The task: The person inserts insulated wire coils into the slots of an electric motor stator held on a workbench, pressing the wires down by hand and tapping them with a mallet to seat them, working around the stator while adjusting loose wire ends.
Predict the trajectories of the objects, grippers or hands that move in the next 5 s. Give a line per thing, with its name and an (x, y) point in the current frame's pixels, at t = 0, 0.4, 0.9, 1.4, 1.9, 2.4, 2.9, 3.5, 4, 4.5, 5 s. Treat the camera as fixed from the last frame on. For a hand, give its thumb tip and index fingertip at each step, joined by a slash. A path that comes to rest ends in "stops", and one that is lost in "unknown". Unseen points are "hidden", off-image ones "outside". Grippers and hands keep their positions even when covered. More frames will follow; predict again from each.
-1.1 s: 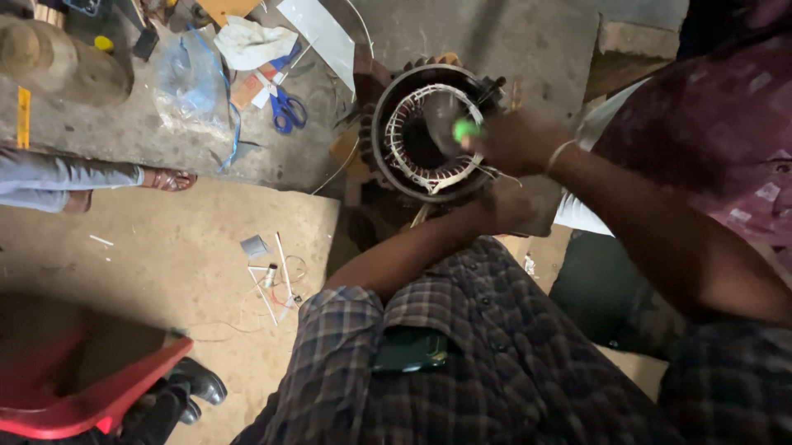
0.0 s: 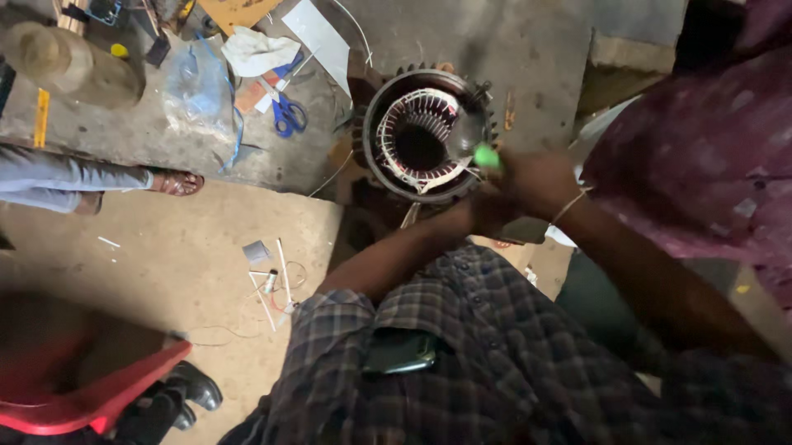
green-handled mallet: (474, 142) (544, 138) (534, 137) (523, 136) stops
white binding string: (476, 176) (517, 179) (506, 184) (498, 187) (506, 186) (442, 123) (415, 104) (408, 93) hidden hidden hidden
left hand: (519, 217)/(526, 205) (528, 167)/(525, 165) (682, 154)/(723, 126) (448, 139)/(456, 133) (451, 142)/(452, 137) (428, 89)/(424, 77) (368, 47)/(368, 27) outside outside (450, 130)/(454, 117) (458, 145)/(460, 135)
right hand: (488, 169)/(505, 152) (528, 145)/(542, 138) (480, 143)/(470, 126) (466, 163)/(464, 160) (469, 162)/(467, 159) (470, 177)/(468, 170) (478, 174)/(459, 161) (502, 173)/(477, 160) (488, 142)/(478, 130) (498, 166)/(484, 155) (496, 160)/(480, 150)

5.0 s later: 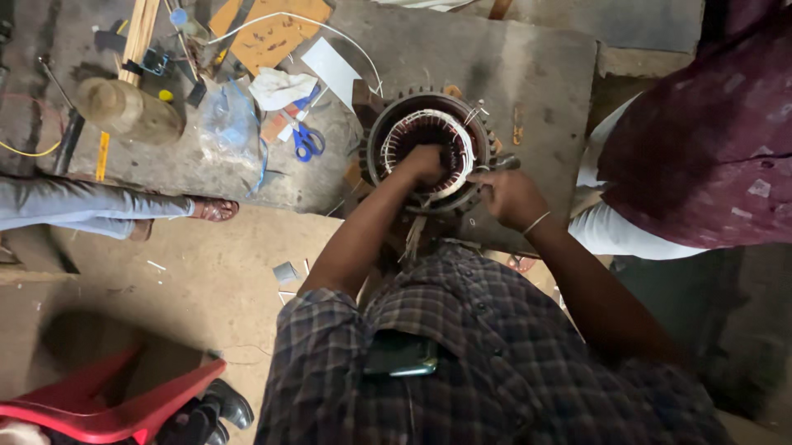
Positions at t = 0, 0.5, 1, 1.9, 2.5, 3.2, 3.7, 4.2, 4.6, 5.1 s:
white binding string: hidden hidden (452, 150) (489, 183) (422, 166) (436, 174) (382, 150) (447, 171) (372, 147) (443, 157)
left hand: (453, 173)/(456, 164) (434, 177)/(435, 172) (427, 114)/(431, 111) (443, 161)/(438, 163) (370, 138)/(387, 119) (395, 179)/(398, 171) (291, 123)/(299, 122) (431, 173)/(428, 173) (436, 139)/(439, 159) (431, 137)/(443, 145)
right hand: (483, 187)/(469, 179) (487, 188)/(471, 180) (498, 196)/(486, 189) (492, 202)/(475, 188) (483, 217)/(477, 182) (477, 209)/(476, 182) (482, 200)/(467, 175) (492, 201)/(473, 181) (407, 285)/(384, 263) (507, 192)/(525, 171)

